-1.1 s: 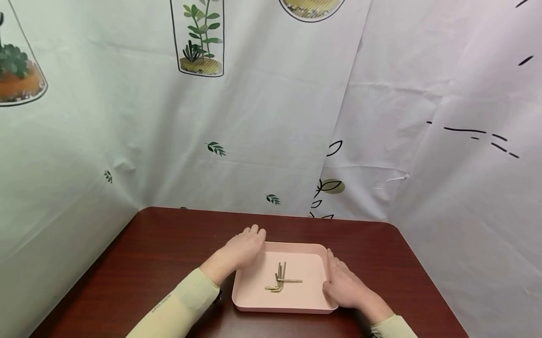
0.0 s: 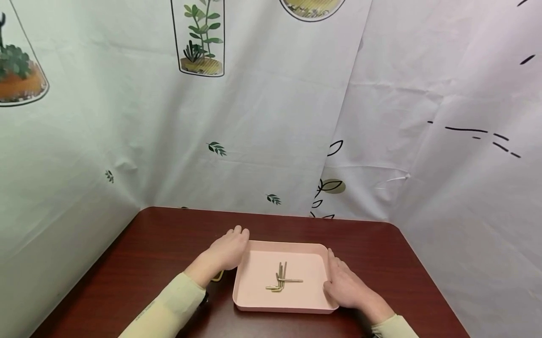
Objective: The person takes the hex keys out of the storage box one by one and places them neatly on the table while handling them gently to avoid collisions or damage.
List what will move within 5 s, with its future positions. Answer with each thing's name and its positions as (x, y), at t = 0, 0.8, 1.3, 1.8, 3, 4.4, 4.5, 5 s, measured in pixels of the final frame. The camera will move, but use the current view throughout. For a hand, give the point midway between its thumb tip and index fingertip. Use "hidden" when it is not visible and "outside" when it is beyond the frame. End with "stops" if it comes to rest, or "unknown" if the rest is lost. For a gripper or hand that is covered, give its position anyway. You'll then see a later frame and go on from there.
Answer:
left hand: (238, 247) (225, 249) (220, 252) (216, 254) (214, 257) stops

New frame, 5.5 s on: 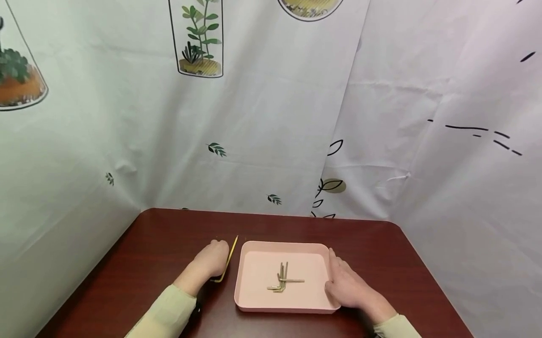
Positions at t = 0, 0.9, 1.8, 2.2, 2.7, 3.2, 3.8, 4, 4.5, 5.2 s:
left hand: (218, 260) (218, 261) (218, 261) (221, 257) (228, 249) (233, 251) (239, 255) (241, 255) (248, 257) (256, 262)

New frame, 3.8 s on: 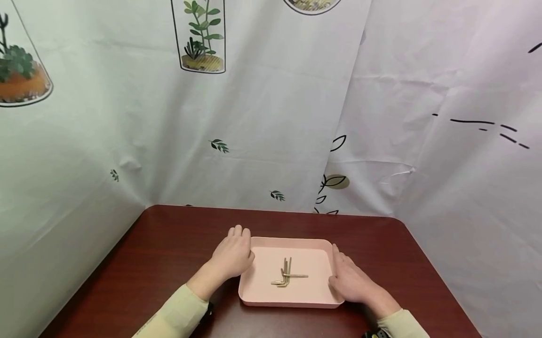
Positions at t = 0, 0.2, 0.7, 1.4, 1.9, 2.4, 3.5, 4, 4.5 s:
left hand: (242, 250) (244, 250) (251, 252) (259, 257) (264, 260) (270, 259) (283, 265) (286, 267) (291, 267)

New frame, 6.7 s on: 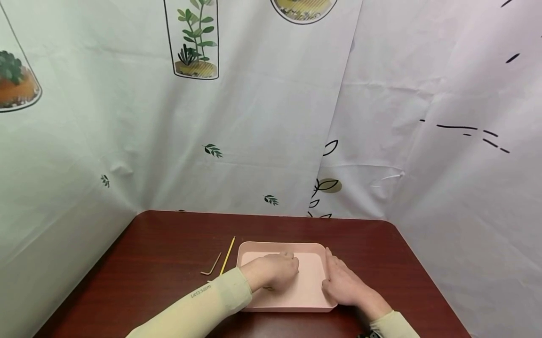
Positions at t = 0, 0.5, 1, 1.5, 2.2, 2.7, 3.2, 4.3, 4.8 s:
left hand: (282, 277) (283, 276) (280, 277) (279, 277) (276, 271) (278, 267) (273, 260) (251, 253) (241, 252)

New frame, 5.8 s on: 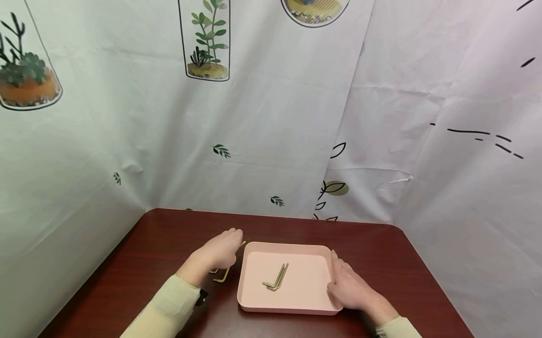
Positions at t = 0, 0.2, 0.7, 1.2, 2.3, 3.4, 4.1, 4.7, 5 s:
small brass hex key: (242, 244) (239, 242) (232, 243) (225, 242) hidden hidden hidden hidden hidden
left hand: (231, 250) (229, 250) (221, 251) (216, 250) (209, 253) (208, 255) (208, 255) (215, 253) (218, 250)

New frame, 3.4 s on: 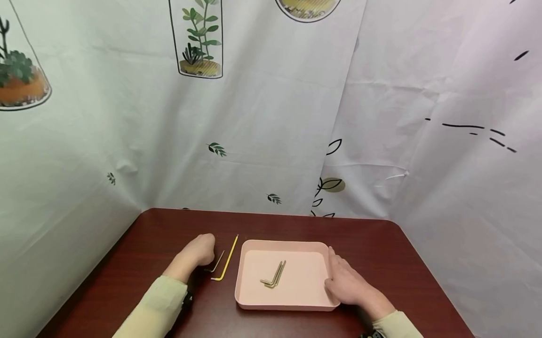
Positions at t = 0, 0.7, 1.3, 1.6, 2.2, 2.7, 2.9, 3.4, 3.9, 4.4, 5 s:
left hand: (205, 254) (205, 255) (211, 252) (215, 249) (223, 247) (232, 246) (234, 248) (244, 253) (249, 256) (257, 258) (264, 263)

